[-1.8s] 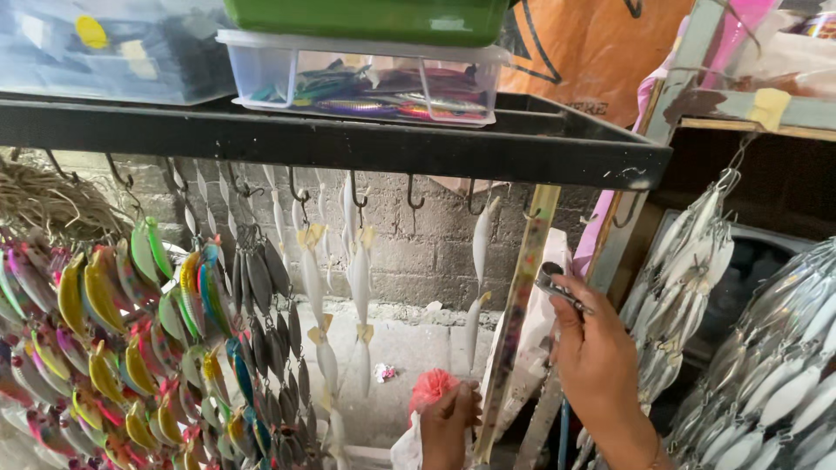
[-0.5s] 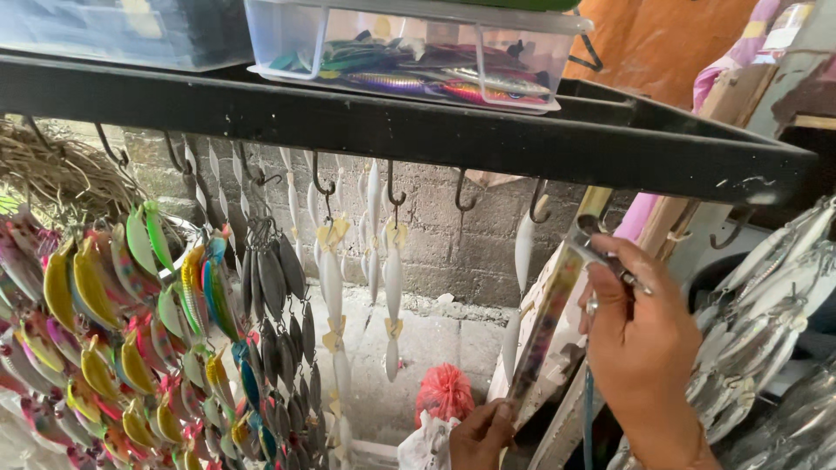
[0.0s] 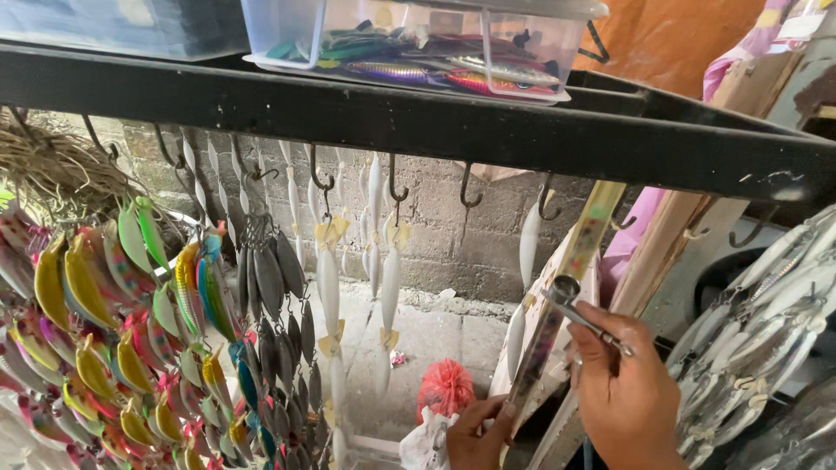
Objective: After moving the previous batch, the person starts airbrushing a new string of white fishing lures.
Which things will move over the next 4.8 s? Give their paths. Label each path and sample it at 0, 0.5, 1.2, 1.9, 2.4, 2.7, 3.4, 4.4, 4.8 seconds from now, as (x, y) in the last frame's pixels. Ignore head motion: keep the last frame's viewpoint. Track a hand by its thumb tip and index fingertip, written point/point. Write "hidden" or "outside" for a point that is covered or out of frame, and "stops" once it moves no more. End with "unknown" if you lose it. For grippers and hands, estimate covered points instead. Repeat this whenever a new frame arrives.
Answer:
silver airbrush: (581, 315) (604, 282) (615, 249) (624, 243) (595, 311) (628, 244) (610, 278) (611, 287) (561, 425)
left hand: (515, 414)/(513, 405) (513, 411)/(498, 401) (512, 412)/(496, 400) (497, 409)/(514, 414) (494, 407)/(515, 419) (495, 408)/(516, 415) (508, 416)/(503, 404) (504, 417)/(502, 403) (504, 415)/(514, 411)
right hand: (578, 333)/(588, 308) (602, 309)/(611, 291) (613, 270)/(618, 245) (620, 265)/(630, 242) (593, 333)/(602, 311) (624, 261)/(635, 236) (605, 302)/(617, 281) (612, 303)/(618, 293) (559, 446)/(553, 413)

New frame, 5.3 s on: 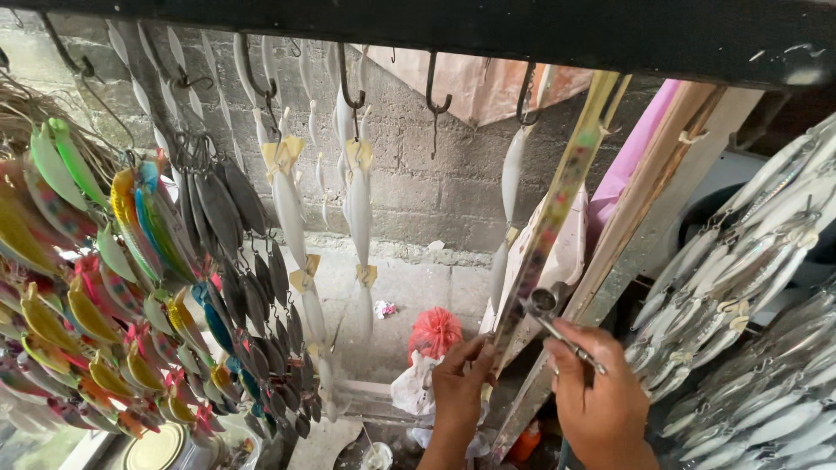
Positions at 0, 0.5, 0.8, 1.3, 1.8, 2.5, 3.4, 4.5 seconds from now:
silver airbrush: (562, 333) (574, 305) (565, 338) (580, 295) (560, 338) (554, 349) (584, 291) (587, 302)
left hand: (493, 356)/(491, 344) (497, 357)/(492, 343) (495, 357)/(491, 344) (490, 353)/(505, 357) (490, 353)/(502, 353) (493, 357)/(492, 347) (491, 356)/(498, 348) (503, 360)/(492, 345)
right hand: (556, 358)/(565, 334) (567, 331)/(578, 307) (557, 364)/(567, 341) (583, 309)/(583, 289) (560, 361)/(564, 337) (552, 371)/(559, 349) (582, 309)/(587, 290) (586, 324)/(584, 300)

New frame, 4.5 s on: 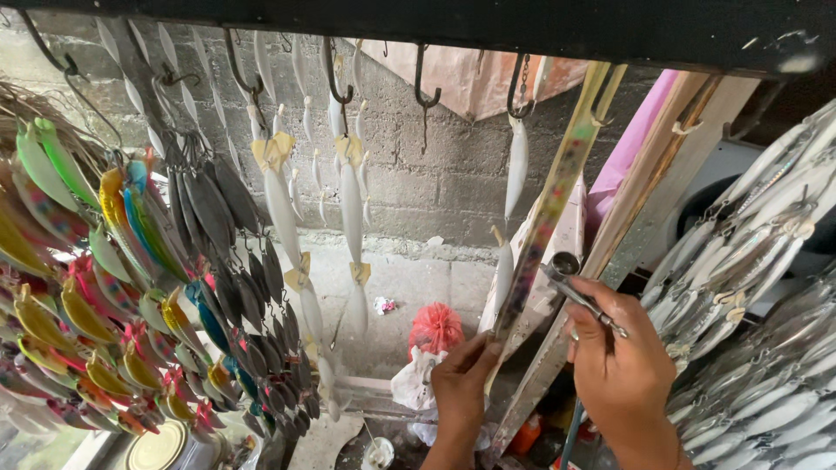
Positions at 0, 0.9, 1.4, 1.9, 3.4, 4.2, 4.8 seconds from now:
silver airbrush: (581, 295) (559, 339) (578, 295) (564, 332) (575, 310) (587, 280) (576, 303)
right hand: (581, 317)/(578, 293) (555, 364)/(564, 336) (575, 316)/(577, 292) (562, 353)/(568, 329) (569, 338)/(577, 315) (584, 296)/(586, 278) (582, 320)/(582, 282)

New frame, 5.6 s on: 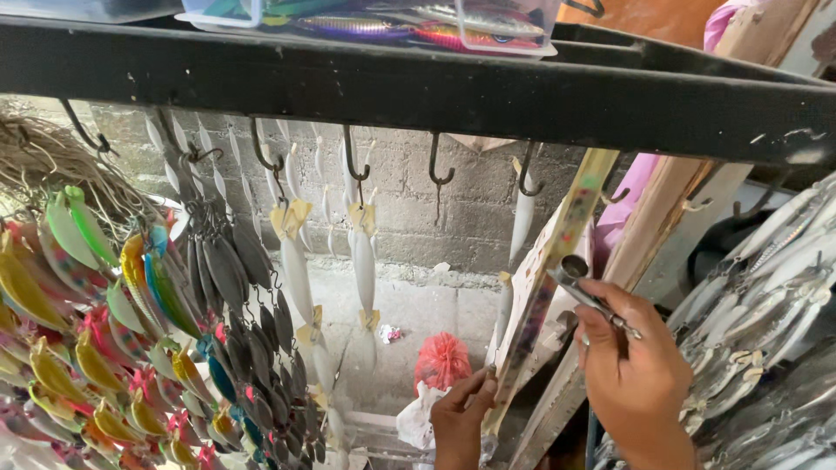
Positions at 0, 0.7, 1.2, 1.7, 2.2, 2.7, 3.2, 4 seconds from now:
silver airbrush: (590, 298) (578, 300) (615, 221) (613, 253) (573, 315) (603, 243) (622, 229) (619, 220)
left hand: (495, 392)/(489, 375) (498, 395)/(485, 375) (496, 395)/(489, 376) (492, 390)/(497, 377) (492, 392)/(497, 378) (489, 390)/(500, 379) (477, 383)/(498, 392) (477, 387)/(498, 390)
right hand: (591, 316)/(589, 293) (575, 324)/(577, 297) (607, 246)/(617, 218) (608, 270)/(622, 254) (575, 334)/(572, 311) (599, 265)/(616, 247) (617, 250)/(630, 228) (613, 236)/(615, 215)

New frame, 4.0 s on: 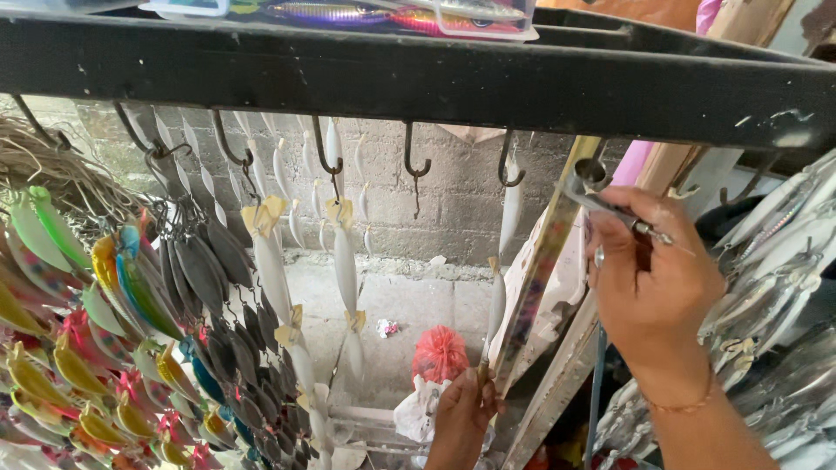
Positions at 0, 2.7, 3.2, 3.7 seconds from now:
silver airbrush: (611, 209) (439, 385) stops
string of white fishing lures: (499, 264) (484, 266) (474, 262) (470, 264)
left hand: (472, 380)/(493, 383) (449, 394)/(469, 403) (444, 390)/(453, 382) (422, 383)/(448, 393)

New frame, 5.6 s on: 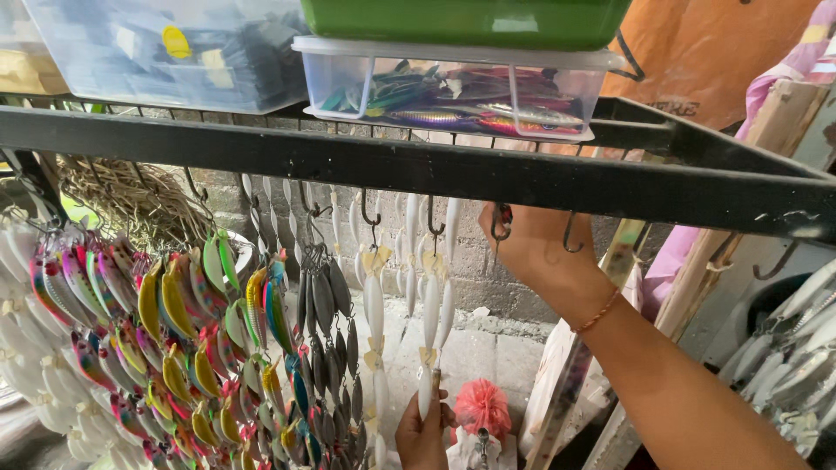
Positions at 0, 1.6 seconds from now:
left hand: (438, 399)/(449, 398) outside/(395, 460)
right hand: (509, 233)/(516, 244) (507, 417)/(493, 416)

